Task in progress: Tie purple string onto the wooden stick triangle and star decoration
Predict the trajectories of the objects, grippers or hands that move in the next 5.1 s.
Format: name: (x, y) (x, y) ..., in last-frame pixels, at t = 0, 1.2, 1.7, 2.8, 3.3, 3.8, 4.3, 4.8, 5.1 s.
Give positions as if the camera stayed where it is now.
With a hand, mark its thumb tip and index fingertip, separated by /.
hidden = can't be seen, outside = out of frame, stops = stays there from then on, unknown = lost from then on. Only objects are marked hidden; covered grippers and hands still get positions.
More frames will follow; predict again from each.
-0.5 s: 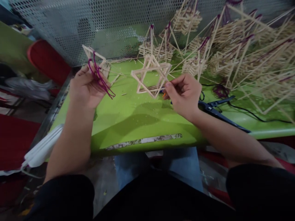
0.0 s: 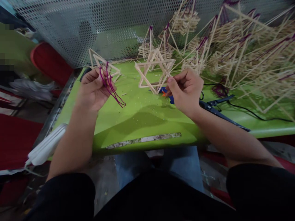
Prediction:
wooden stick star: (155, 72) (144, 109) stops
small wooden stick triangle: (102, 65) (141, 94) (141, 96) (145, 100) (146, 101) (143, 104) stops
purple string: (110, 85) (139, 105) (143, 102) (146, 105) (149, 105) (147, 108) (147, 107) stops
left hand: (105, 78)/(104, 75) (140, 95)/(136, 100) (136, 97)/(134, 101) (142, 101)/(139, 106) (143, 102)/(140, 109) (129, 106)/(124, 113) (139, 110)/(136, 108) (141, 110)/(140, 110) (140, 109)/(140, 109)
right hand: (168, 77)/(174, 85) (146, 110)/(163, 118) (151, 107)/(159, 111) (155, 96)/(159, 98) (152, 104)/(156, 108) (153, 104)/(157, 109) (153, 105)/(159, 109) (154, 105)/(157, 108) (157, 104)/(159, 103)

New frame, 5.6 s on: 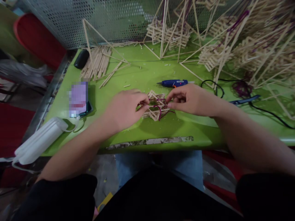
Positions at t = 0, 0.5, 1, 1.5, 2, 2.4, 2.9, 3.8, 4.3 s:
right hand: (167, 105)/(169, 105) (172, 103)/(174, 103) (172, 110)/(172, 113) (175, 99)/(175, 101) (168, 116)/(158, 117) (164, 116)/(162, 119) (166, 117)/(160, 117) (178, 104)/(180, 104) (172, 100)/(168, 97)

